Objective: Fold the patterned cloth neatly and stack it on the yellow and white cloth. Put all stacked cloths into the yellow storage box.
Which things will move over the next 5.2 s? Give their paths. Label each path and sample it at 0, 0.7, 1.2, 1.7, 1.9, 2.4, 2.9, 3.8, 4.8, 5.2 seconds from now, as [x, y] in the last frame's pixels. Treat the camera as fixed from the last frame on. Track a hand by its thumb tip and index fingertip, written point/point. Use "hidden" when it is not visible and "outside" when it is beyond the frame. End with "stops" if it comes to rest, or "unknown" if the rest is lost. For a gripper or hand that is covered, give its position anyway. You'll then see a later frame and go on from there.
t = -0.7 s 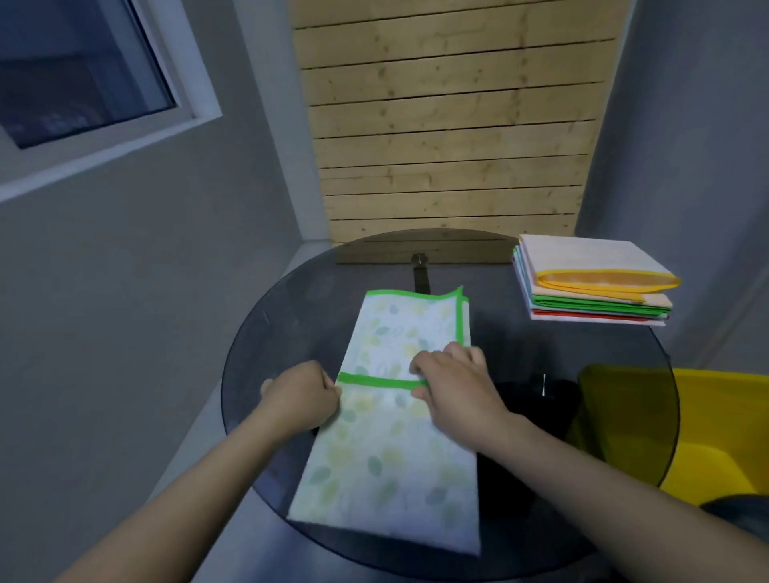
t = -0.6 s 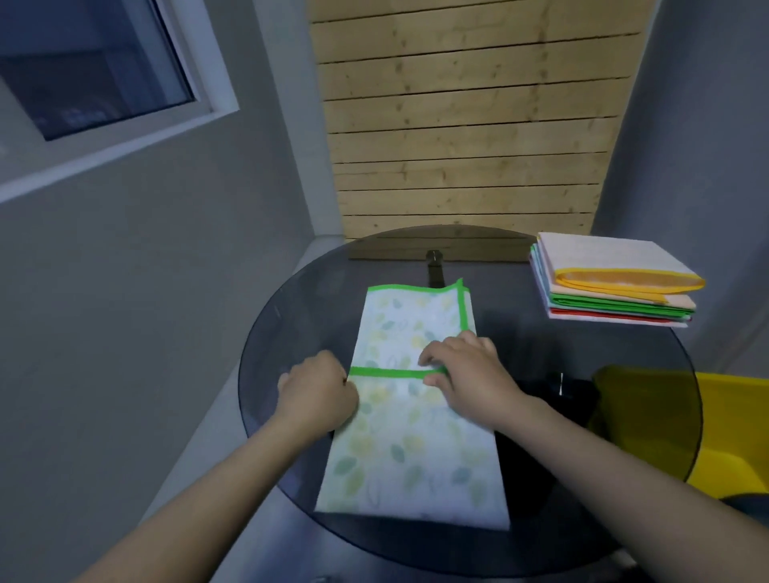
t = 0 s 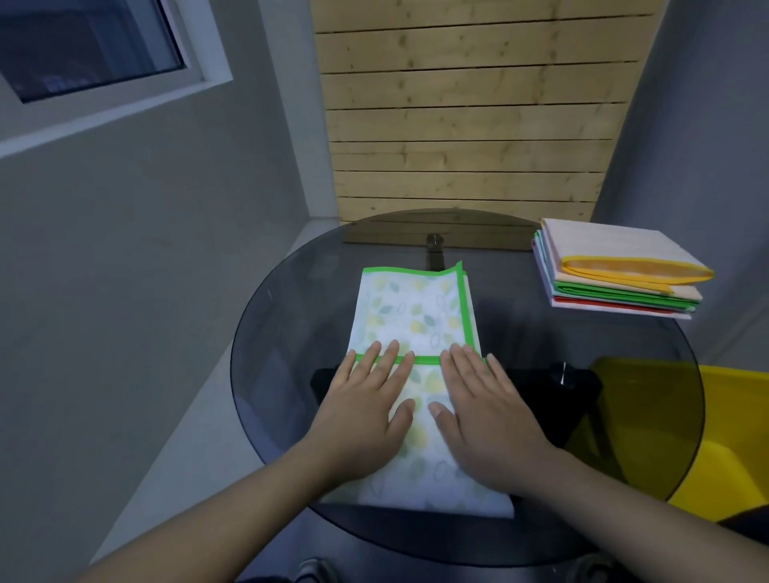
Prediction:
leaf-patterned cloth with green trim: [418, 391] [416, 390] [415, 369] [428, 432] [426, 434] [430, 442] [425, 444] [574, 254] [597, 259] [658, 285]
stack of folded cloths with colored trims: [619, 268] [619, 268] [619, 268] [619, 268] [619, 268] [619, 268] [619, 268] [619, 268] [619, 268] [615, 352]
left hand: [410, 399]/[413, 343] [368, 326]/[354, 317] [349, 322]/[362, 333] [373, 369]/[371, 377] [392, 395]/[387, 351] [417, 436]/[399, 362] [376, 430]/[378, 380] [526, 236]/[503, 190] [563, 253]/[541, 227] [618, 277]/[619, 282]
right hand: [433, 400]/[440, 346] [462, 336]/[472, 328] [468, 327]/[470, 342] [462, 351]/[466, 369] [445, 393]/[452, 366] [439, 432]/[449, 360] [455, 431]/[464, 374] [608, 260]/[624, 219] [626, 264]/[638, 243] [692, 293]/[698, 270]

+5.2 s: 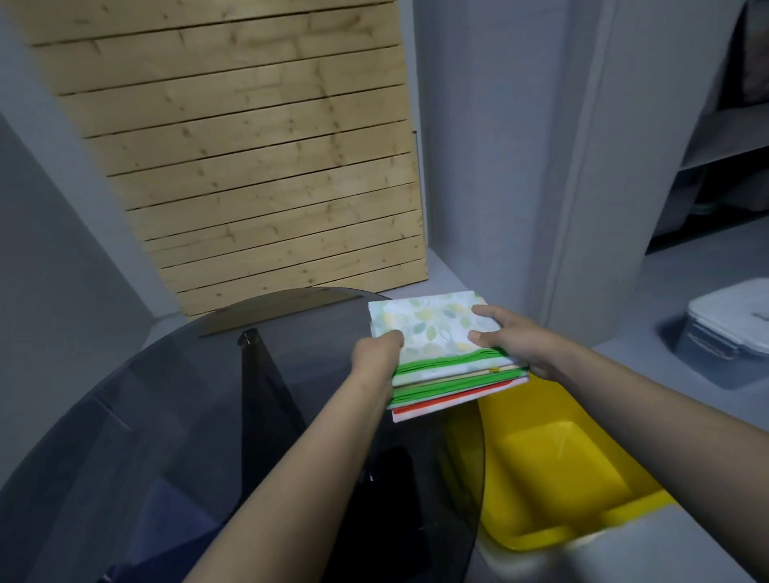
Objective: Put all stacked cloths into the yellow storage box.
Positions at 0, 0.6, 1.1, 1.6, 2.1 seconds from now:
leaf-patterned cloth with green trim: [436, 337] [580, 361] [560, 434] [542, 469] [538, 468]
stack of folded cloths with colored trims: [451, 387] [573, 420] [572, 500] [554, 538] [554, 539]
left hand: [399, 342]/[400, 347] [548, 366]/[499, 340] [546, 436]/[515, 414] [554, 482]/[512, 443] [539, 481]/[495, 448]
right hand: [464, 334]/[468, 307] [617, 361]/[612, 325] [581, 442]/[575, 402] [565, 475]/[560, 429] [563, 477]/[550, 427]

